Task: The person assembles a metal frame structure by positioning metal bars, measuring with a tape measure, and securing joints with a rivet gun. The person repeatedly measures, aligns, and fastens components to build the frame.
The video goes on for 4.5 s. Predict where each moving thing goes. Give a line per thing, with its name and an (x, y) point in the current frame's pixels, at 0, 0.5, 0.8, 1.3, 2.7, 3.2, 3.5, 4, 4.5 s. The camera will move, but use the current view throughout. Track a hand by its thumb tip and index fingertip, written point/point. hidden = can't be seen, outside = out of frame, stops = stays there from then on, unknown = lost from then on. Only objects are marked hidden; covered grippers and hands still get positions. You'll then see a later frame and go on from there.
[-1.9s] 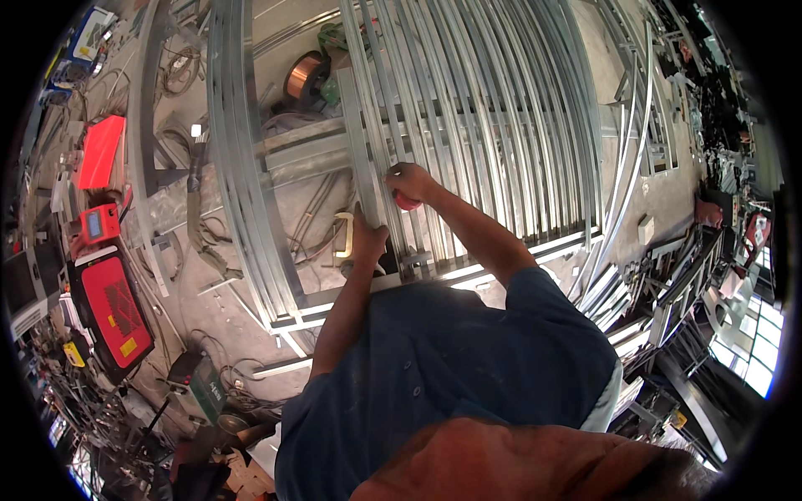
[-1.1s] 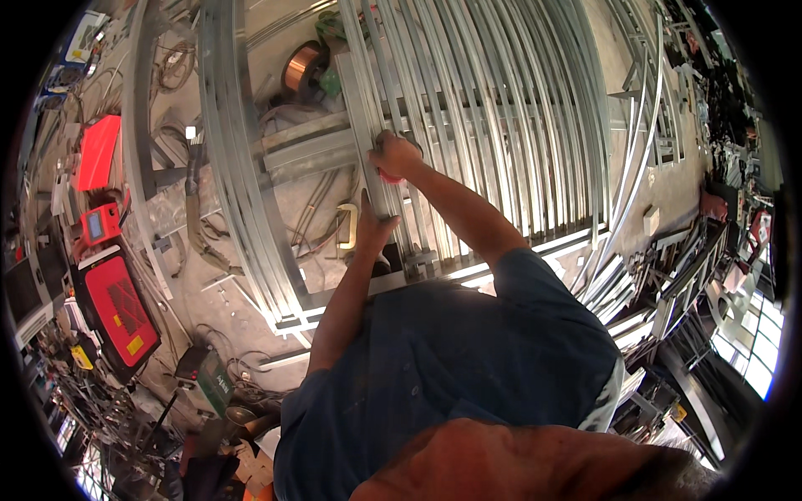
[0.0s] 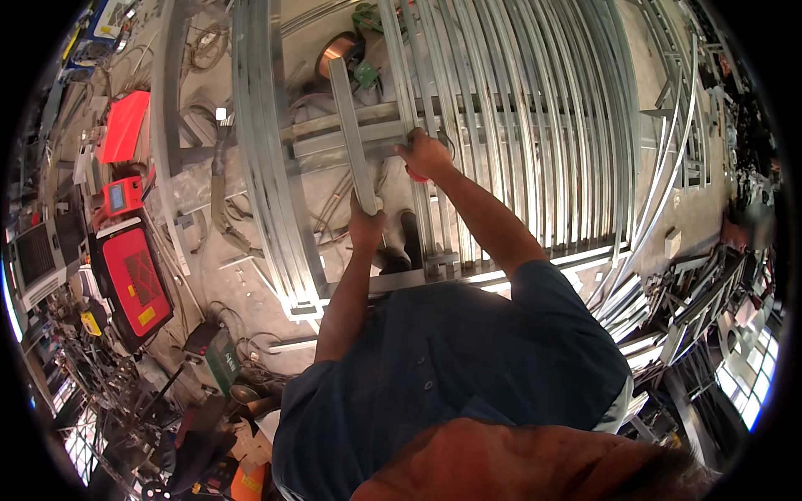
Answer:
red tape measure: (417, 173) (416, 173) (413, 177) (419, 180) (510, 274) (500, 270) (494, 289) (514, 320) (566, 258)
short steel tube: (350, 133) (323, 141) (320, 147) (321, 140) (309, 132) (309, 132) (301, 137) (484, 121) (500, 124)
left hand: (379, 213)/(357, 188) (349, 220)/(328, 194) (349, 226)/(329, 200) (348, 217)/(318, 197) (335, 211)/(304, 191) (337, 209)/(302, 190) (335, 208)/(325, 189) (459, 218)/(453, 187) (480, 206)/(471, 179)
right hand: (397, 149)/(413, 139) (398, 149)/(413, 140) (399, 153)/(412, 144) (405, 158)/(416, 144) (516, 251)/(509, 254) (506, 251)/(500, 253) (505, 269)/(502, 266) (532, 305)/(521, 301) (576, 241)/(570, 234)

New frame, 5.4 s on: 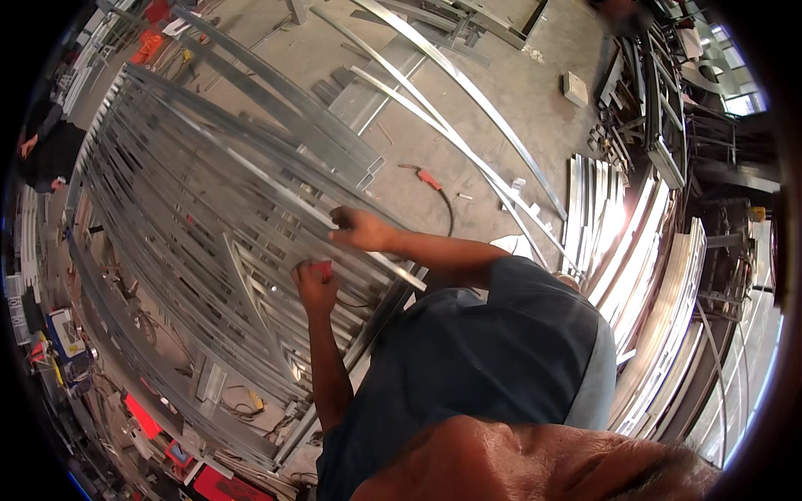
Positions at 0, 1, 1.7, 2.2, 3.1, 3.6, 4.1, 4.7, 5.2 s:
long steel bar: (439, 129) (436, 145) (433, 109) (339, 85) outside (353, 482) (250, 424) (195, 347) (190, 333)
long steel bar: (432, 110) (435, 135) (450, 98) (370, 41) outside outside (247, 497) (182, 398) (174, 373)
left hand: (330, 278)/(311, 259) (395, 154)/(409, 128) (377, 95)/(381, 92) (300, 92)/(303, 84) (286, 493)/(272, 495) (380, 465)/(366, 469) (361, 471)/(341, 473) (338, 464)/(334, 466) (310, 443)/(304, 443)
right hand: (332, 236)/(336, 216) (437, 160)/(434, 156) (432, 143)/(433, 141) (427, 174)/(409, 145) (451, 373)/(433, 414) (409, 470)/(237, 433) (231, 409)/(224, 401) (200, 330)/(202, 332) (251, 400)/(256, 398)

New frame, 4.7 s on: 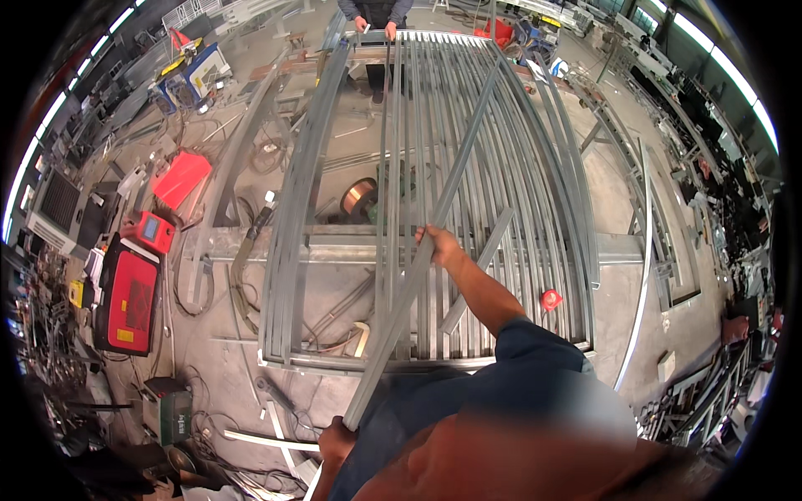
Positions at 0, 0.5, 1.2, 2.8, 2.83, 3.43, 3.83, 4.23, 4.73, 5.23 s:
long steel bar: (437, 223) (430, 215) (407, 201) (380, 268) (380, 268) (374, 278) (377, 270) (379, 264) (378, 263) (377, 235)
long steel bar: (442, 223) (437, 214) (416, 208) (513, 199) (514, 199) hidden hidden hidden hidden hidden
small cross-shaped metal spacer: (399, 346) (399, 346) (399, 346) (399, 346) (399, 346) (399, 346) (399, 345) (377, 332) (363, 330) (370, 332)
left hand: (354, 425)/(342, 422) (378, 384)/(356, 379) (319, 361)/(314, 352) (350, 343)/(352, 337) (357, 344)/(357, 339) (377, 347)/(375, 351) (379, 345)/(377, 349) (380, 347)/(379, 345) stops
right hand: (427, 222)/(422, 225) (386, 302)/(379, 306) (377, 268)/(368, 272) (522, 248)/(533, 230) (523, 248)/(534, 231) (487, 278)/(497, 264) (408, 355)/(406, 345) (394, 341)/(391, 331) (380, 338)/(379, 329) (388, 341)/(387, 336)

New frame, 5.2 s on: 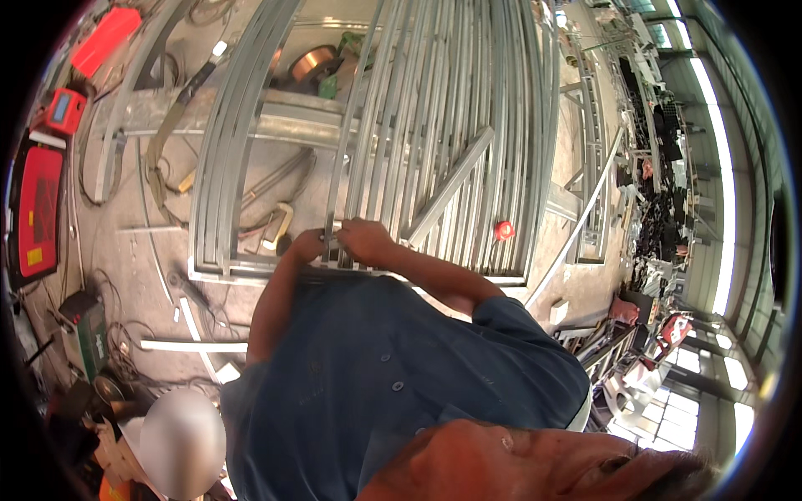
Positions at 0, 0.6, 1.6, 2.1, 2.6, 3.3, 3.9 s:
long steel bar: (348, 115) (353, 92) (354, 89) (377, 96) (378, 95) (378, 92) (347, 65)
small cross-shaped metal spacer: (333, 235) (332, 237) (332, 234) (459, 222) (458, 234) (393, 214) (384, 234)
left hand: (332, 246)/(330, 238) (325, 256)/(326, 247) (312, 245)/(313, 234) (369, 255)/(357, 244) (369, 259)/(355, 251) (379, 222)/(381, 218) (313, 213)/(312, 218)
right hand: (348, 246)/(348, 240) (340, 246)/(339, 235) (343, 242)/(346, 234) (459, 233)/(461, 230) (465, 240)/(466, 236) (412, 215)/(394, 209) (396, 232)/(383, 228)

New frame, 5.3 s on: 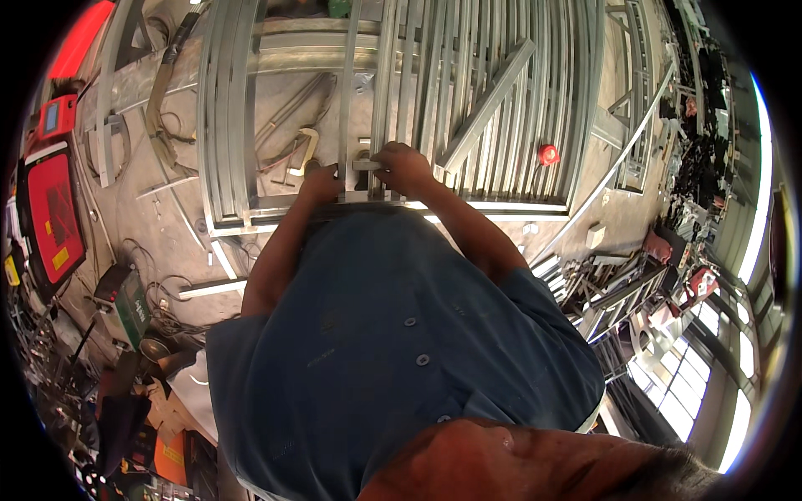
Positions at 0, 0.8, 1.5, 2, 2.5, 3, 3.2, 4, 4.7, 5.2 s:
long steel bar: (348, 69) (361, 80) (358, 80) (361, 82) (360, 80) (365, 49) (367, 61) stops
silver welding gun with cable: (190, 15) (190, 15) (190, 15) (190, 15) (190, 15) (190, 15) (190, 15) (188, 15) (106, 79) (225, 141)
left hand: (344, 180)/(338, 172) (355, 184)/(350, 176) (356, 185)/(351, 176) (356, 185)/(348, 176) (346, 184)/(338, 169) (189, 112)/(184, 103) (173, 69)/(164, 67) (194, 27)/(185, 20) (115, 94)/(115, 86) (202, 174)/(215, 152)
right hand: (379, 172)/(376, 161) (377, 176)/(378, 171) (372, 178)/(376, 168) (350, 136)/(377, 98) (352, 142)/(376, 110) (352, 142)/(374, 114) stops

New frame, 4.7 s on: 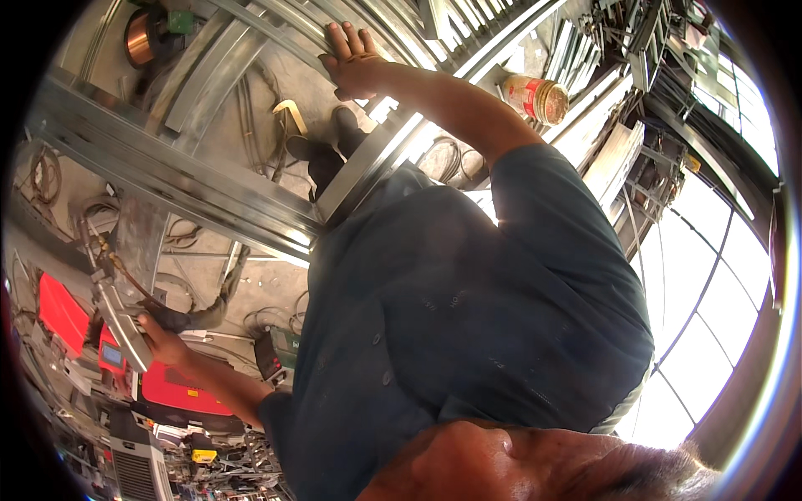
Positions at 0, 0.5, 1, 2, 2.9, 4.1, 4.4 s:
silver welding gun with cable: (123, 323) (267, 245) (342, 154) (340, 141) stops
left hand: (138, 308)/(129, 303) (271, 265)/(256, 239) (335, 182)/(330, 168) (338, 166)/(335, 161) stops

